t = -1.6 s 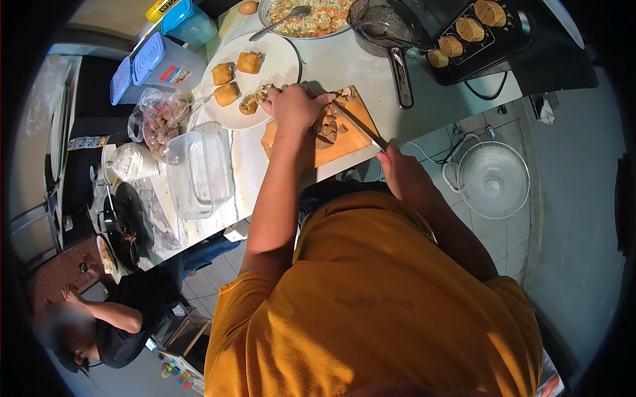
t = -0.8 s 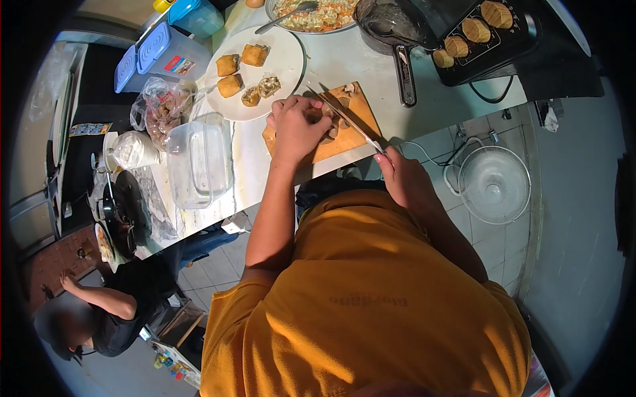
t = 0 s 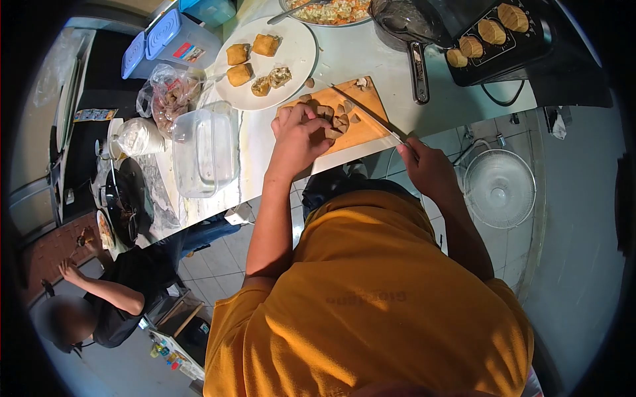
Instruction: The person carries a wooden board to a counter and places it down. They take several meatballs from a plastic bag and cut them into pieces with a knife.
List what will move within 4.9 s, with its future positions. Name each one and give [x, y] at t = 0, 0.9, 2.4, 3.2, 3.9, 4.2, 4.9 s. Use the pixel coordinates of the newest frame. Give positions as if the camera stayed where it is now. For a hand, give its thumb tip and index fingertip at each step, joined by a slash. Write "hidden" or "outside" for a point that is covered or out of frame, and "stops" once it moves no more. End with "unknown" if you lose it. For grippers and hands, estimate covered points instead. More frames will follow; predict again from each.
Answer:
left hand: [327, 146]/[326, 129] [336, 105]/[332, 96] [328, 100]/[325, 93] [304, 88]/[308, 77] [319, 88]/[318, 81] [330, 108]/[328, 98] [307, 119]/[301, 106]
right hand: [400, 148]/[409, 153] [406, 144]/[408, 151] [388, 147]/[401, 152] [392, 155]/[404, 155] [396, 159]/[404, 167] [391, 160]/[400, 166] [394, 157]/[401, 162]

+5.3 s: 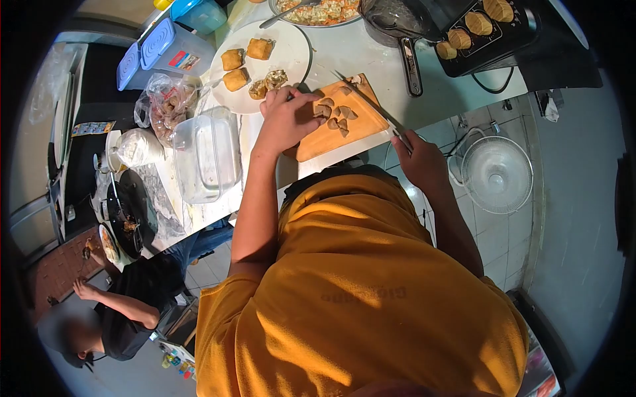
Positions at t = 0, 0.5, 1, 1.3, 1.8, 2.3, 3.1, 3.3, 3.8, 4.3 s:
kitchen knife with black handle: [380, 110] [380, 111] [382, 111] [380, 114] [393, 114] [384, 113] [376, 113] [376, 112] [376, 113] [367, 122]
brown meatball piece: hidden hidden hidden [326, 109] [344, 87] [351, 93] [348, 93] [348, 93] [348, 92] [336, 101]
left hand: [319, 122]/[315, 105] [324, 123]/[325, 111] [326, 121]/[327, 114] [320, 119]/[321, 111] [337, 93]/[335, 85] [346, 100]/[341, 92] [346, 99]/[343, 93] [346, 99]/[344, 94] [345, 99]/[344, 94] [330, 109]/[327, 102]
right hand: [395, 140]/[405, 143] [398, 142]/[405, 141] [400, 140]/[407, 141] [398, 141]/[406, 141] [408, 141]/[412, 149] [402, 147]/[404, 155] [390, 146]/[398, 150] [389, 146]/[399, 150] [389, 144]/[399, 150] [388, 154]/[396, 158]

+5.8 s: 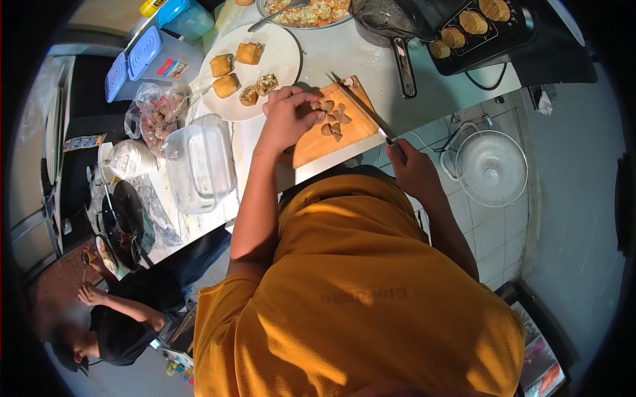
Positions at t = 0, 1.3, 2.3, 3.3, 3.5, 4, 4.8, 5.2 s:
kitchen knife with black handle: [371, 119] [369, 113] [384, 115] [370, 122] [369, 121] [365, 118] [365, 121] [354, 125]
left hand: [317, 116]/[315, 102] [278, 136]/[275, 130] [340, 97]/[333, 84] [333, 82]/[318, 87] [334, 80]/[322, 88] [333, 83]/[326, 92] [332, 90]/[322, 93] [323, 113]/[316, 103]
right hand: [389, 149]/[394, 152] [386, 141]/[391, 142] [401, 145]/[403, 150] [383, 147]/[392, 148] [381, 147]/[391, 148] [376, 149]/[388, 149] [380, 150]/[387, 150] [375, 155]/[383, 156]

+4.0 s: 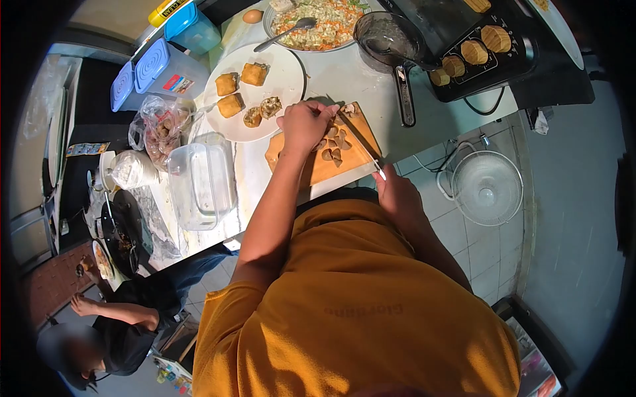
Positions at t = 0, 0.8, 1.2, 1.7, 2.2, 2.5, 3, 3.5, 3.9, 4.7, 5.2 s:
kitchen knife with black handle: [365, 145] [365, 147] [354, 152] [363, 137] [363, 140] [365, 139] [360, 152] [382, 141] [373, 142] [376, 137] [375, 135]
left hand: [335, 110]/[327, 117] [334, 117]/[324, 118] [325, 139]/[318, 129] [298, 156]/[293, 146] [305, 155]/[299, 148] [329, 139]/[324, 131] [310, 136]/[306, 130] [342, 120]/[334, 118] [328, 116]/[320, 114] [335, 109]/[323, 114] [335, 110]/[324, 114]
right hand: [374, 175]/[386, 175] [378, 177]/[385, 176] [373, 182]/[380, 183] [383, 164]/[395, 165] [383, 168]/[392, 169] [384, 171]/[392, 168] [379, 178]/[386, 178] [396, 172]/[401, 178] [388, 175]/[393, 182] [390, 162]/[397, 167] [390, 160]/[397, 164]

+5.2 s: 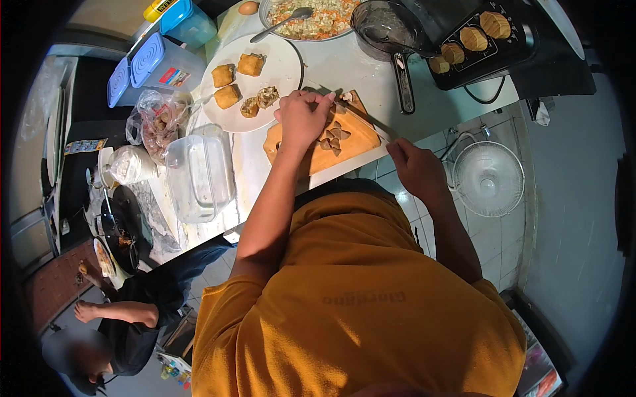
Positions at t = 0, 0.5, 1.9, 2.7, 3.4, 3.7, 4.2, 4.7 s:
left hand: [332, 98]/[321, 103] [335, 99]/[324, 106] [320, 124]/[317, 117] [305, 135]/[299, 129] [332, 142]/[336, 134] [335, 140]/[339, 131] [341, 142]/[342, 134] [323, 115]/[319, 111]
right hand: [390, 148]/[397, 152] [391, 146]/[398, 152] [393, 152]/[397, 159] [387, 155]/[392, 159] [396, 160]/[399, 165] [397, 158]/[399, 165] [398, 156]/[400, 162] [400, 159]/[399, 168]

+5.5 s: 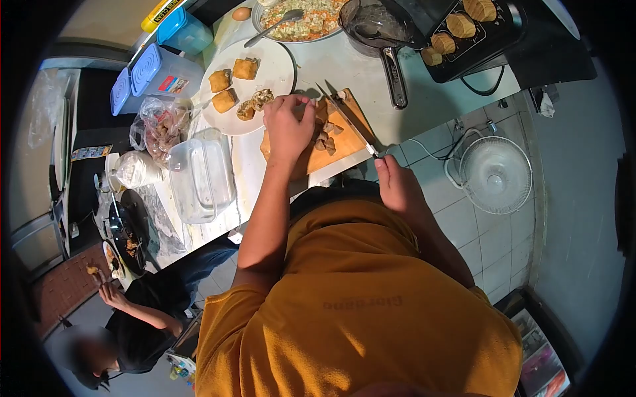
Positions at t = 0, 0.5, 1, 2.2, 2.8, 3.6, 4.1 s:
brown meatball piece: [317, 105] [325, 108] stops
left hand: [311, 104]/[306, 103] [324, 97]/[314, 107] [326, 96]/[317, 106] [329, 118]/[324, 113] [331, 116]/[322, 113] [330, 102]/[318, 110] [330, 96]/[320, 106]

